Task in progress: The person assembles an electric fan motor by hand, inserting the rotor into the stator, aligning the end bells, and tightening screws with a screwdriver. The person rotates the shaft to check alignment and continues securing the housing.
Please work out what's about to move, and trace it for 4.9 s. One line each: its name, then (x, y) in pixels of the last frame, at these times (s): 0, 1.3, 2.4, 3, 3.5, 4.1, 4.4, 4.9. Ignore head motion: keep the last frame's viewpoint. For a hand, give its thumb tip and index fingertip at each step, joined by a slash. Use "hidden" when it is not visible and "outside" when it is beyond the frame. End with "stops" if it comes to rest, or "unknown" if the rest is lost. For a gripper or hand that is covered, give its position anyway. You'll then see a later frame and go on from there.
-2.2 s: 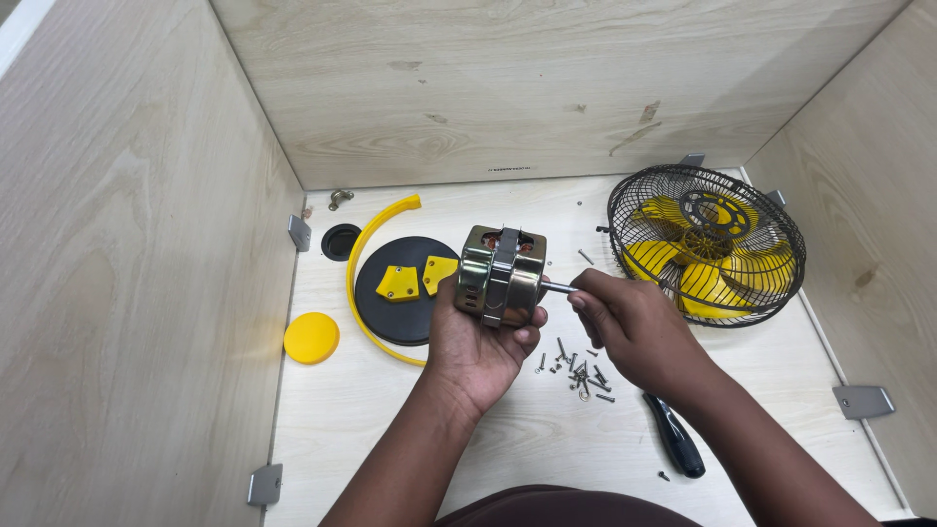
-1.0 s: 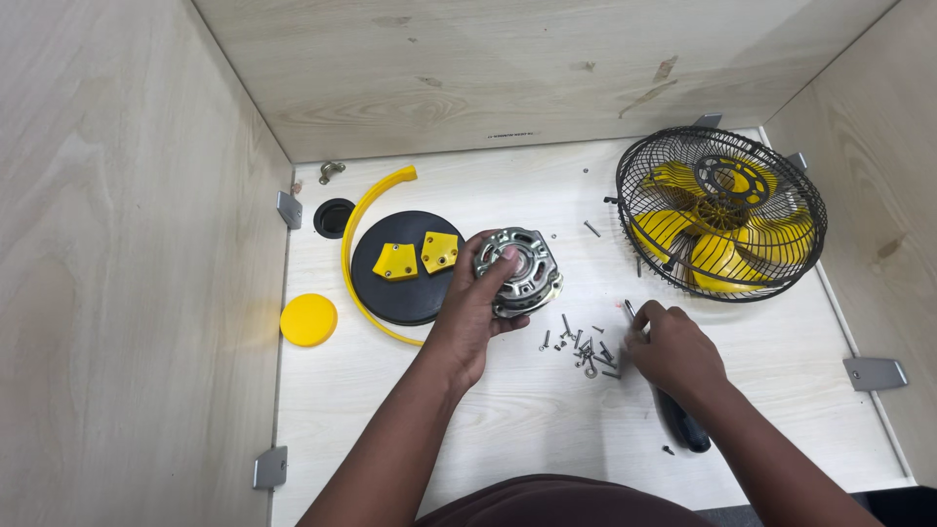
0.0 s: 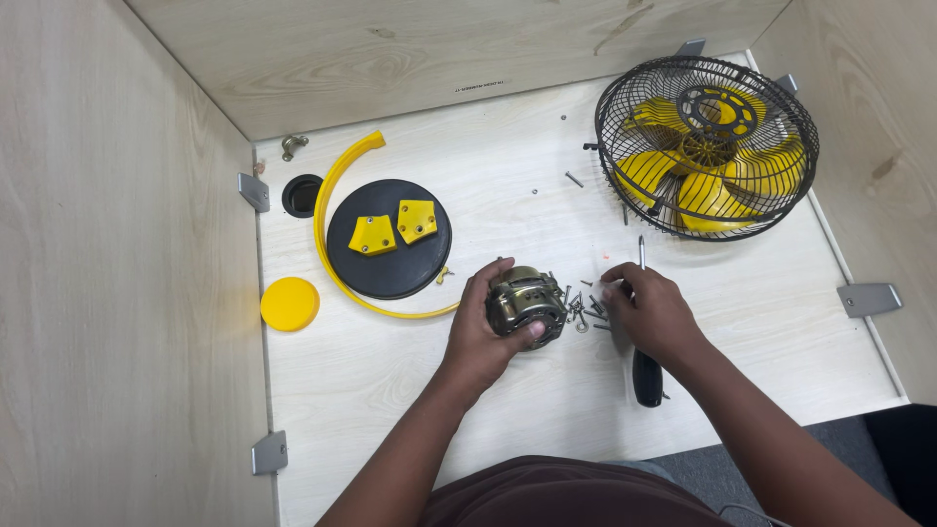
metal fan motor with shaft: (526, 306) (508, 297) (514, 313) (515, 311) (515, 307) (509, 293) stops
black-handled screwdriver: (646, 337) (593, 314) (582, 327) (577, 325) (580, 328) (579, 324) (581, 324) (607, 316)
left hand: (547, 329)/(512, 259) (533, 319)/(480, 267) (537, 354)/(514, 282) (535, 354)/(520, 282) (546, 337)/(523, 282) (533, 317)/(527, 291) (520, 311)/(525, 291) (514, 325)/(521, 302)
right hand: (605, 293)/(609, 288) (555, 291)/(552, 287) (542, 312)/(546, 311) (535, 300)/(555, 298) (539, 301)/(537, 282) (527, 315)/(535, 297) (522, 318)/(538, 304) (555, 298)/(562, 292)

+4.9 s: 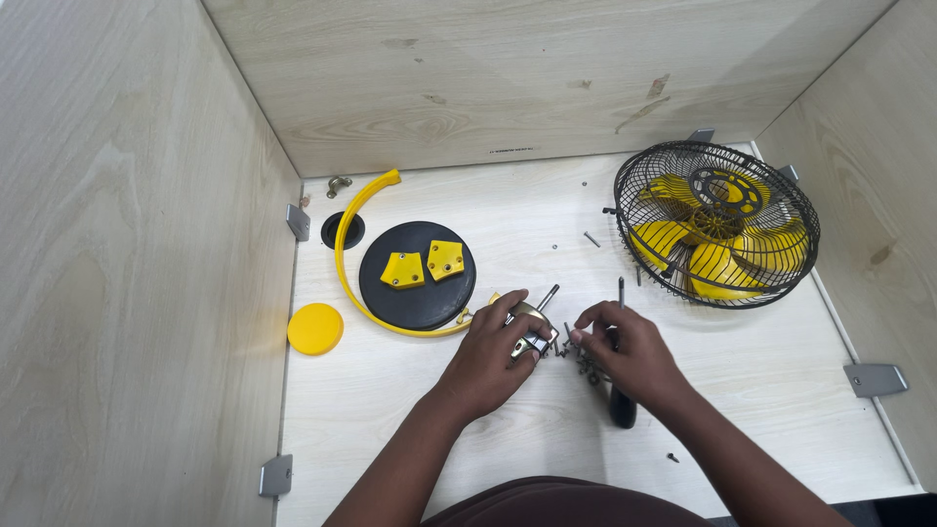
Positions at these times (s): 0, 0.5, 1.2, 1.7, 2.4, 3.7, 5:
black-handled screwdriver: (622, 362) (662, 355) (647, 329) (653, 354) stops
left hand: (534, 360)/(542, 339) (540, 352)/(547, 331) (539, 353)/(547, 332) (532, 361)/(544, 344) (514, 363)/(523, 340) stops
right hand: (573, 339)/(580, 334) (643, 346)/(636, 335) (632, 345)/(631, 329) (586, 381)/(586, 368) (553, 370)/(555, 368) (537, 347)/(535, 347) (547, 357)/(538, 351)

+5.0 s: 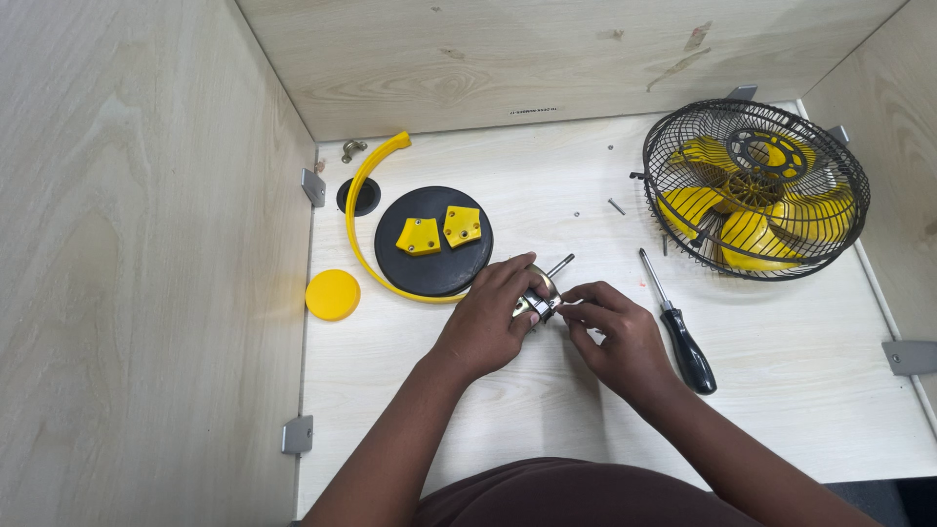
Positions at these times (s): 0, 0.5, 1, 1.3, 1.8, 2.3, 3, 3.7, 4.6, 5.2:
right hand: (568, 319)/(558, 313) (557, 316)/(556, 304) (557, 314)/(556, 305) (556, 309)/(557, 301) (555, 310)/(565, 303) (563, 303)/(564, 296) (560, 308)/(564, 298) (563, 306)/(562, 293) stops

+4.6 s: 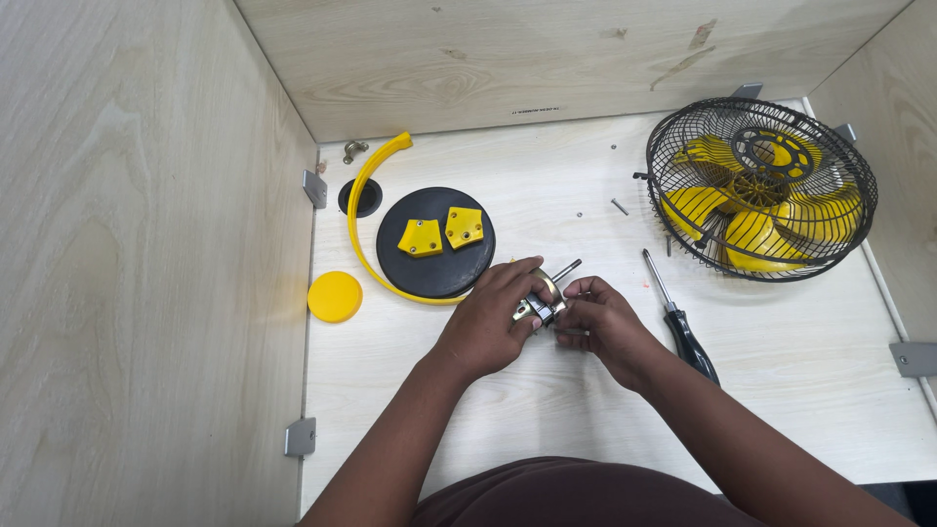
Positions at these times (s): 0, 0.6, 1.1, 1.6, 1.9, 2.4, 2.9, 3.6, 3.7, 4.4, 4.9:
left hand: (538, 326)/(542, 300) (538, 325)/(542, 299) (539, 323)/(542, 293) (540, 325)/(543, 295) (540, 329)/(542, 296) (535, 332)/(539, 299) (539, 327)/(547, 286) (541, 327)/(548, 284) (540, 329)/(549, 267) (540, 329)/(546, 280) (542, 326)/(546, 287)
right hand: (565, 309)/(565, 292) (568, 302)/(566, 290) (563, 320)/(555, 305) (573, 320)/(562, 298) (559, 321)/(556, 309) (552, 318)/(566, 317) (550, 299)/(566, 300) stops

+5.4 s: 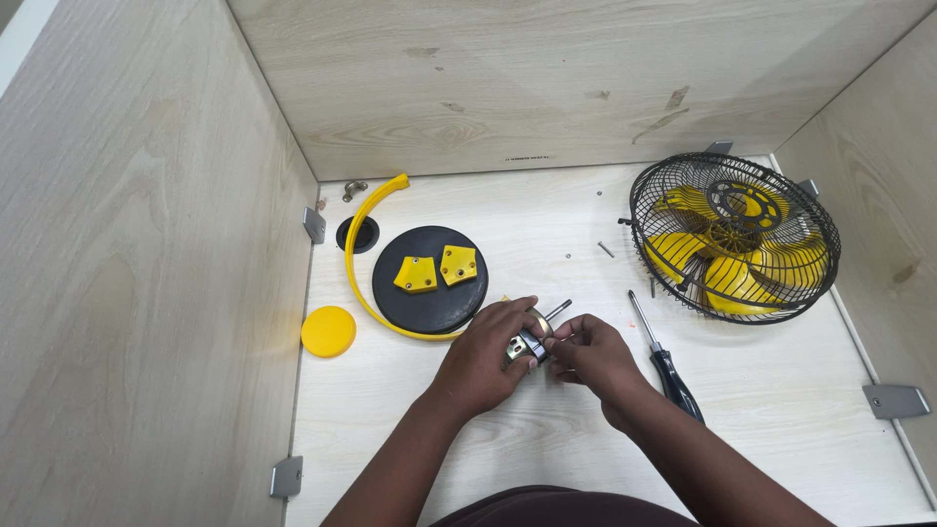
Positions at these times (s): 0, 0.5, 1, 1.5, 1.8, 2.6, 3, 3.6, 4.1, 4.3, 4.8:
long metal screw: (561, 340) (551, 359) hidden hidden hidden hidden hidden (557, 342) stops
left hand: (533, 366)/(535, 328) (529, 376)/(536, 341) (530, 374)/(531, 338) (536, 370)/(527, 315) (533, 365)/(517, 316) (525, 368)/(534, 321) stops
right hand: (550, 344)/(556, 342) (552, 369)/(541, 347) (547, 363)/(545, 346) (553, 351)/(557, 349) (548, 349)/(552, 352) (545, 351)/(556, 353) (542, 345)/(556, 347) (546, 348)/(553, 342) stops

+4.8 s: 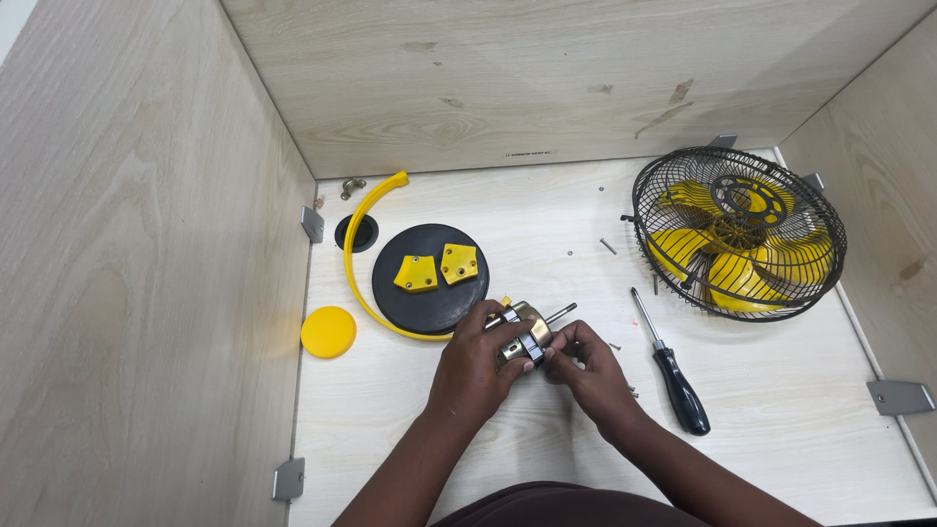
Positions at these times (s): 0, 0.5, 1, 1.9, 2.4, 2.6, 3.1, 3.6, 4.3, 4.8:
left hand: (531, 370)/(530, 325) (533, 369)/(534, 323) (527, 366)/(530, 314) (527, 369)/(516, 306) (523, 369)/(514, 360) (527, 373)/(516, 361) (520, 371)/(513, 365) (518, 366)/(513, 358) (511, 361)/(511, 351) (520, 364)/(515, 358)
right hand: (547, 351)/(553, 353) (544, 342)/(550, 348) (548, 355)/(547, 348) (547, 361)/(546, 348) (548, 365)/(551, 354) (545, 364)/(551, 356) (542, 369)/(547, 353) (538, 362)/(544, 348) (541, 362)/(531, 347) (539, 333)/(526, 315)

